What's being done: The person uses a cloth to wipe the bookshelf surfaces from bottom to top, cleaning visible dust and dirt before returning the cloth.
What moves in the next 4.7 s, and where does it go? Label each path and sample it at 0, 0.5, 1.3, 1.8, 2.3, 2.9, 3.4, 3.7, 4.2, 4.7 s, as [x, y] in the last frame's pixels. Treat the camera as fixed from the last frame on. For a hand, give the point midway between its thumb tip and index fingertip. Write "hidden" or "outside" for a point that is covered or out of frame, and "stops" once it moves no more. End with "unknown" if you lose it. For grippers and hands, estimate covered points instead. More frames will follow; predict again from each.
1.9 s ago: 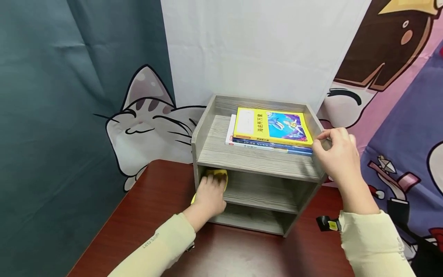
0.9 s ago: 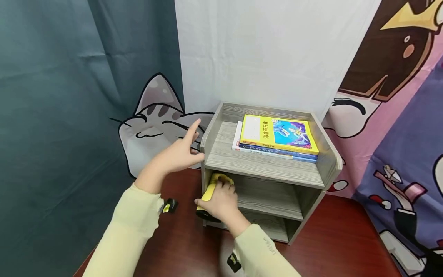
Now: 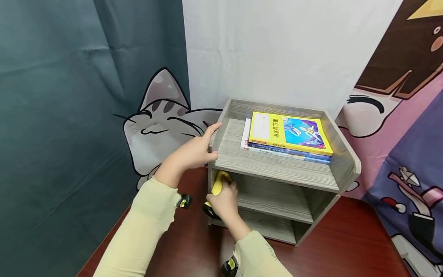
yellow and black cloth: [217, 189] [214, 185] [212, 189] [215, 181] [218, 186] [224, 195] [274, 195] [311, 159] [337, 154] [313, 162]
left hand: [218, 138] [218, 137] [217, 137] [217, 137] [218, 137] [218, 137] [216, 138] [211, 152] [213, 179] [215, 173]
right hand: [215, 187] [213, 178] [212, 182] [212, 179] [214, 191] [227, 205] [279, 204] [315, 169] [329, 164] [321, 168]

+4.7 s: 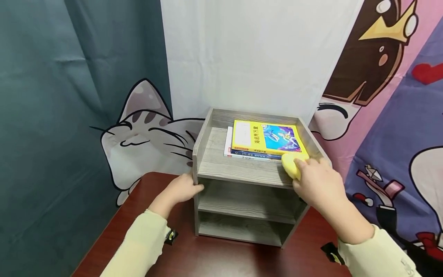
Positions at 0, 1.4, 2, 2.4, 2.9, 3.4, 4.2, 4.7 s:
yellow and black cloth: [291, 164] [264, 163] [211, 155] [209, 154] [207, 153] [204, 153] [208, 152] [213, 146]
left hand: [200, 181] [201, 185] [204, 184] [203, 186] [200, 191] [202, 189] [201, 190] [198, 192]
right hand: [299, 169] [263, 173] [208, 169] [206, 167] [207, 145] [205, 145] [208, 150] [210, 143]

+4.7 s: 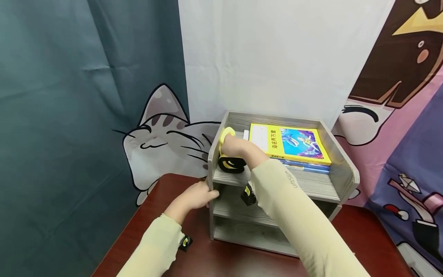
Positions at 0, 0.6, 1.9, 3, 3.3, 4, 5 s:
yellow and black cloth: [228, 150] [231, 137] [224, 163] [231, 136] [230, 137] [232, 144] [231, 142]
right hand: [225, 147] [230, 137] [223, 154] [232, 134] [231, 136] [233, 139] [233, 142]

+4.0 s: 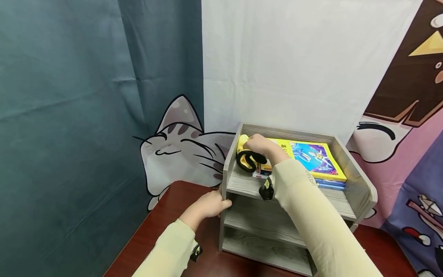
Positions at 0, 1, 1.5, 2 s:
yellow and black cloth: [246, 154] [244, 152] [244, 177] [265, 127]
right hand: [247, 149] [246, 151] [243, 173] [269, 130]

